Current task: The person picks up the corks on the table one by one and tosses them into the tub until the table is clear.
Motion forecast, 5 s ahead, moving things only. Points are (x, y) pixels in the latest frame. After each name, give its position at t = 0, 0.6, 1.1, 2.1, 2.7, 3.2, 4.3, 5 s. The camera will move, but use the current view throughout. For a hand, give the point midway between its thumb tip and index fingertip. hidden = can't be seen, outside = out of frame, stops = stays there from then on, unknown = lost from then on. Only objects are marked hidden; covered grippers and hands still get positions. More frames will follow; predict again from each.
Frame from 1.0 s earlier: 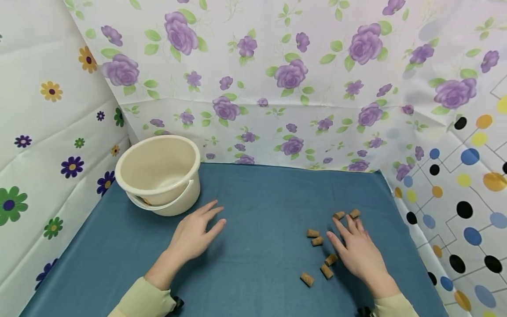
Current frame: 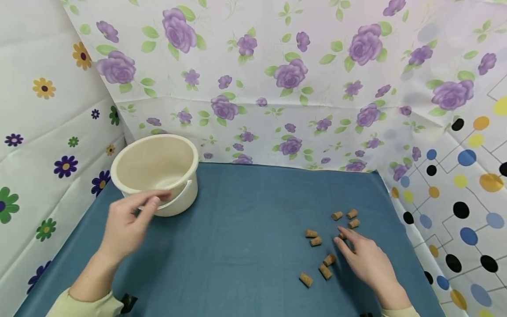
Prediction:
cream plastic bucket: (155, 174) (155, 174) (158, 174) (169, 181) (198, 200) (217, 207) (234, 212) (235, 212)
left hand: (163, 193) (110, 148) (117, 153) (130, 159) (159, 172) (177, 178) (193, 182) (195, 182)
right hand: (328, 231) (330, 232) (329, 233) (331, 231) (337, 229) (349, 236) (345, 245) (340, 249)

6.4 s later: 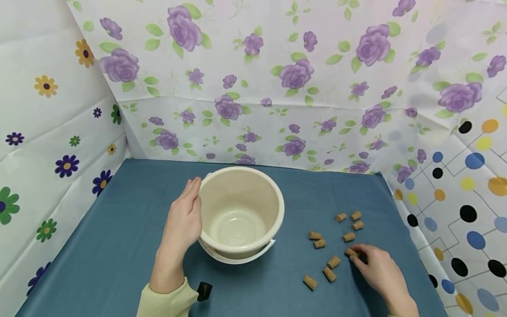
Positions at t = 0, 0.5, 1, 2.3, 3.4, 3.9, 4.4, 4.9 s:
brown cork: (352, 253) (346, 242) (335, 233) (324, 220) (311, 213) (303, 211) (293, 209) (279, 203)
right hand: (343, 252) (336, 241) (326, 231) (316, 218) (305, 212) (297, 209) (287, 208) (272, 203)

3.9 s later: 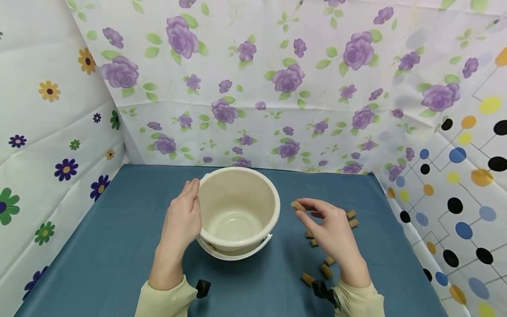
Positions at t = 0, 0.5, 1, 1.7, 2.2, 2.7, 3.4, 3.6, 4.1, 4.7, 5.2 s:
brown cork: (298, 207) (289, 205) (274, 199) (251, 203) (243, 221) (217, 224) stops
right hand: (292, 205) (282, 205) (268, 199) (247, 204) (242, 205) (250, 204) (268, 205) (276, 207) (295, 226) (310, 271) (309, 275)

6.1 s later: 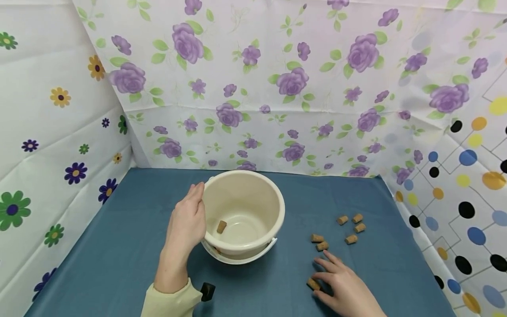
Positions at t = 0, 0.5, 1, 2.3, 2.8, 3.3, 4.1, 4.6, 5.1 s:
brown cork: (314, 284) (314, 283) (314, 282) (311, 253) (308, 246) (304, 234) (302, 226) (295, 217) (282, 210)
right hand: (307, 285) (309, 286) (309, 286) (305, 254) (301, 248) (299, 235) (298, 226) (292, 217) (279, 212)

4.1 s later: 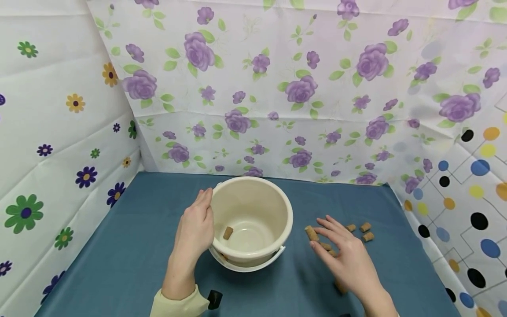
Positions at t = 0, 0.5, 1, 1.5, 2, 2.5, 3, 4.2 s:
brown cork: (311, 233) (305, 224) (291, 217) (280, 217) (270, 218) (266, 218) (263, 218) (256, 219)
right hand: (306, 233) (300, 224) (288, 218) (276, 217) (267, 218) (263, 218) (259, 219) (254, 219)

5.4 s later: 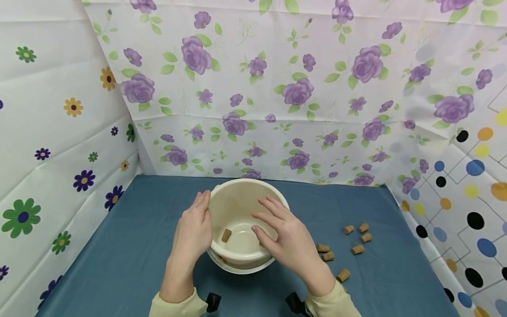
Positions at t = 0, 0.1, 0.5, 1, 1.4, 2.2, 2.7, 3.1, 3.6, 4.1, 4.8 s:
right hand: (250, 220) (251, 220) (261, 220) (278, 222) (293, 221) (320, 234) (333, 255) (338, 263) (337, 272) (334, 280) (333, 286)

